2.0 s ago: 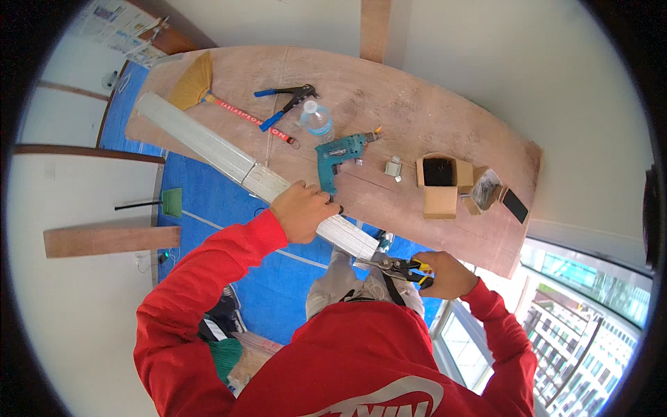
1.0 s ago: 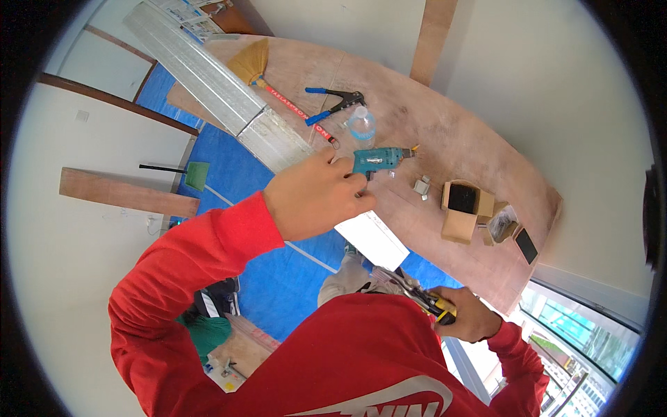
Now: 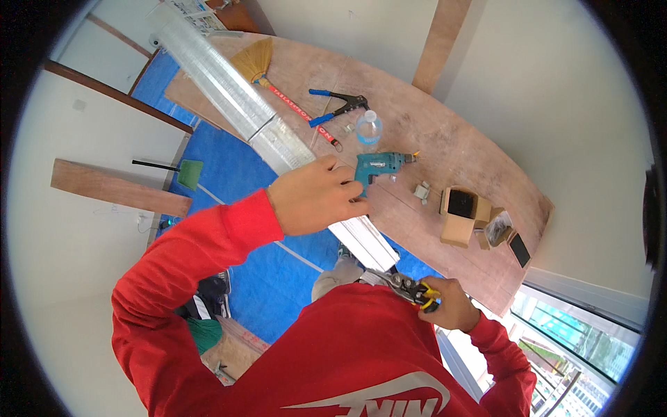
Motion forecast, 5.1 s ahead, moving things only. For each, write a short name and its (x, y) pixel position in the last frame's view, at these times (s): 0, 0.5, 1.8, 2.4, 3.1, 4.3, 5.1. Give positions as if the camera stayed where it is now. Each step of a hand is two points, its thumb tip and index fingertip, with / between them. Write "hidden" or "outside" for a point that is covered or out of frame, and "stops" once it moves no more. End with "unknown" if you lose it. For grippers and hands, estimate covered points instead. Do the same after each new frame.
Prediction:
long silver metal channel: (269, 136) (310, 131) (385, 97) (431, 122) (431, 139) (431, 186) (457, 146)
yellow and black tin snips: (410, 289) (429, 253) (433, 290) (418, 313) (431, 318) (418, 286) (423, 292)
left hand: (338, 210)/(355, 206) (364, 186)/(376, 182) (399, 162)/(401, 162) (422, 188)/(422, 183) (421, 214)/(423, 210) (431, 214)/(413, 196) (455, 190)/(432, 157)
right hand: (420, 313)/(418, 291) (440, 274)/(444, 257) (440, 326)/(430, 281) (423, 345)/(408, 293) (441, 346)/(417, 312) (433, 316)/(419, 283) (436, 322)/(413, 284)

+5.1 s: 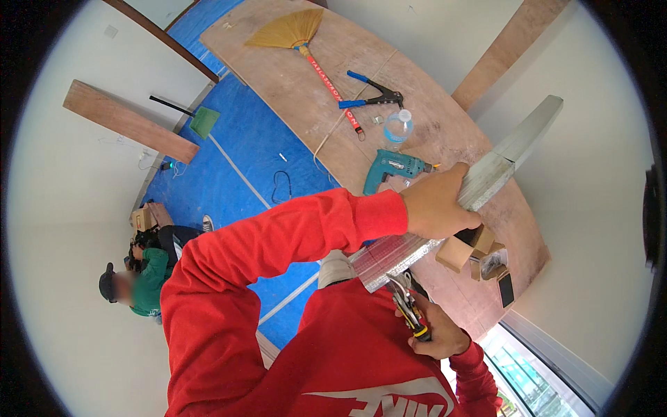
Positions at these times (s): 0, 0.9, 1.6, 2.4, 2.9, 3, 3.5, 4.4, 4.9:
long silver metal channel: (488, 177) (492, 181) (481, 176) (471, 196) (487, 182) (494, 188) (505, 186) (508, 178) (498, 185)
yellow and black tin snips: (409, 309) (397, 301) (397, 296) (396, 291) (409, 284) (409, 287) (413, 290) (410, 290) (404, 295)
left hand: (473, 220)/(458, 179) (476, 218)/(470, 175) (467, 212)/(457, 177) (456, 222)/(452, 199) (473, 208)/(469, 184) (477, 213)/(473, 187) (491, 214)/(485, 182) (492, 209)/(487, 176) (481, 217)/(479, 189)
right hand: (413, 342)/(401, 297) (392, 335)/(389, 306) (390, 330)/(389, 303) (383, 327)/(397, 287) (399, 322)/(412, 283) (402, 325)/(411, 287) (404, 328)/(413, 284) (401, 327)/(405, 294) (392, 330)/(394, 301)

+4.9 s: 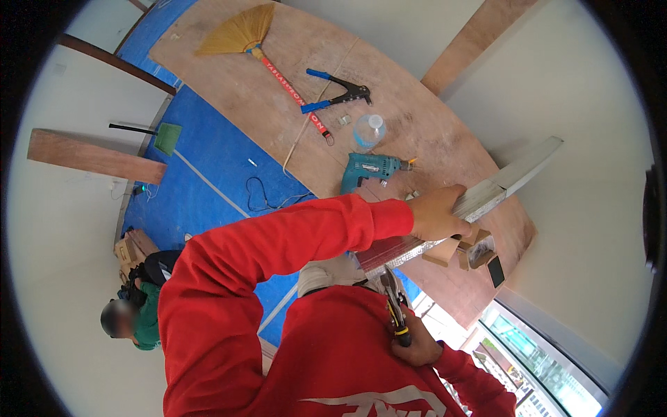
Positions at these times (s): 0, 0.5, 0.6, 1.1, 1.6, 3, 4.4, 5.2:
long silver metal channel: (484, 196) (456, 204) (458, 199) (475, 179) (439, 89) (387, 54) (379, 76) (338, 73)
yellow and black tin snips: (396, 310) (395, 300) (398, 295) (410, 303) (418, 306) (407, 296) (415, 278) (401, 224)
left hand: (468, 234)/(464, 198) (448, 232)/(443, 205) (448, 226)/(442, 202) (459, 216)/(448, 174) (463, 158)/(433, 122) (443, 133)/(396, 95) (427, 139)/(390, 113) (383, 124)/(355, 99)
right hand: (389, 345)/(387, 316) (387, 341)/(384, 323) (389, 336)/(388, 321) (402, 340)/(402, 309) (395, 336)/(416, 299) (378, 317)/(395, 299) (391, 305)/(399, 286) (389, 256)/(414, 242)

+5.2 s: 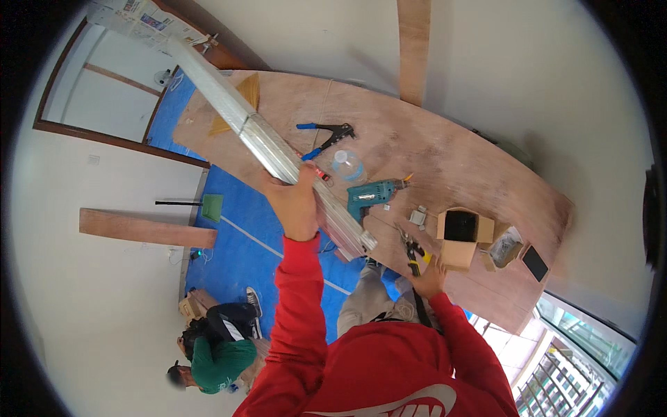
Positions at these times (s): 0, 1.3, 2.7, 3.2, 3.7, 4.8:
long silver metal channel: (261, 141) (225, 132) (251, 202) (253, 221) (294, 248) (307, 244)
left hand: (307, 163)/(285, 152) (277, 174)/(254, 153) (267, 193)/(276, 188) (279, 220)/(274, 207) (306, 266)/(322, 261) (302, 244)/(301, 263)
right hand: (408, 275)/(432, 255) (335, 264)/(337, 258) (350, 246)/(358, 232) (380, 225)/(376, 217) (370, 215)/(366, 205) (332, 245)/(342, 235)

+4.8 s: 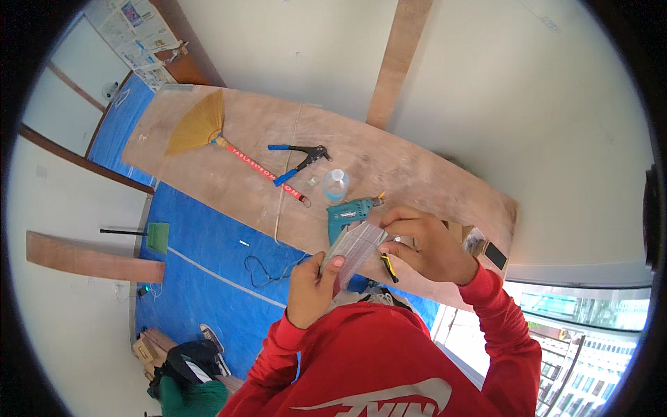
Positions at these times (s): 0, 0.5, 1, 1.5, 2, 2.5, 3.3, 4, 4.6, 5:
long silver metal channel: (347, 255) (348, 285) (347, 308) (341, 294) (335, 280) (285, 297) (330, 239) (320, 194) (275, 250) (267, 262)
yellow and black tin snips: (387, 263) (387, 263) (387, 263) (387, 263) (387, 263) (387, 263) (387, 263) (387, 263) (387, 263) (403, 280)
small metal offcut: hidden hidden hidden hidden (400, 283) (391, 277) (393, 231) (393, 211) stops
left hand: (340, 257)/(328, 279) (348, 267)/(345, 288) (355, 273)/(366, 296) (354, 270)/(341, 288) (354, 271)/(332, 276) (357, 267)/(333, 276) (328, 231)/(322, 254) (288, 187)/(296, 171) (308, 270)/(298, 269) (307, 288)/(298, 286)
right hand: (385, 250)/(389, 240) (395, 267)/(396, 257) (407, 276)/(400, 264) (397, 267)/(389, 274) (397, 283)/(393, 288) (391, 276)/(388, 279) (385, 235)/(383, 234) (314, 235)/(325, 212) (384, 268)/(402, 241) (384, 279)/(399, 251)

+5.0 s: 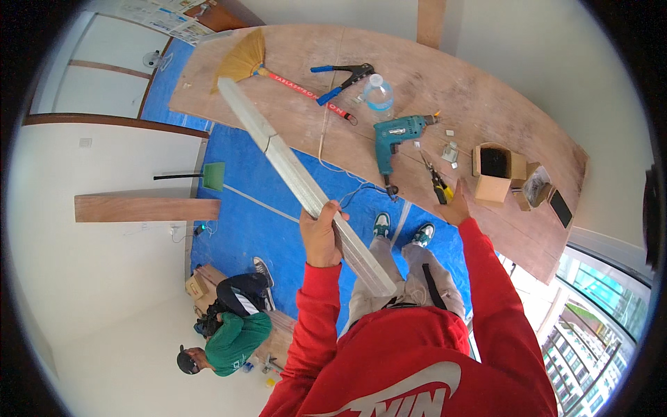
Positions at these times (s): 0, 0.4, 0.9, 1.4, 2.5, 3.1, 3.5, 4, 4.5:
long silver metal channel: (290, 169) (346, 130) (495, 163) (519, 155) (503, 147) (483, 133) (476, 138) (479, 147) (471, 149)
yellow and black tin snips: (438, 180) (419, 267) (377, 331) (415, 332) (443, 320) (420, 314) (408, 310) (396, 319) (391, 322)
left hand: (334, 200)/(325, 198) (370, 197)/(363, 172) (463, 229)/(474, 185) (500, 220)/(501, 182) (498, 207)/(488, 182) (478, 197)/(472, 173) (469, 194)/(466, 166) (468, 206)/(467, 172) (460, 211)/(460, 180)
right hand: (437, 211)/(456, 181) (428, 297)/(428, 266) (403, 362)/(415, 306) (437, 356)/(439, 297) (460, 340)/(459, 285) (455, 337)/(443, 292) (448, 337)/(443, 293) (444, 342)/(439, 295) (438, 346)/(436, 300)

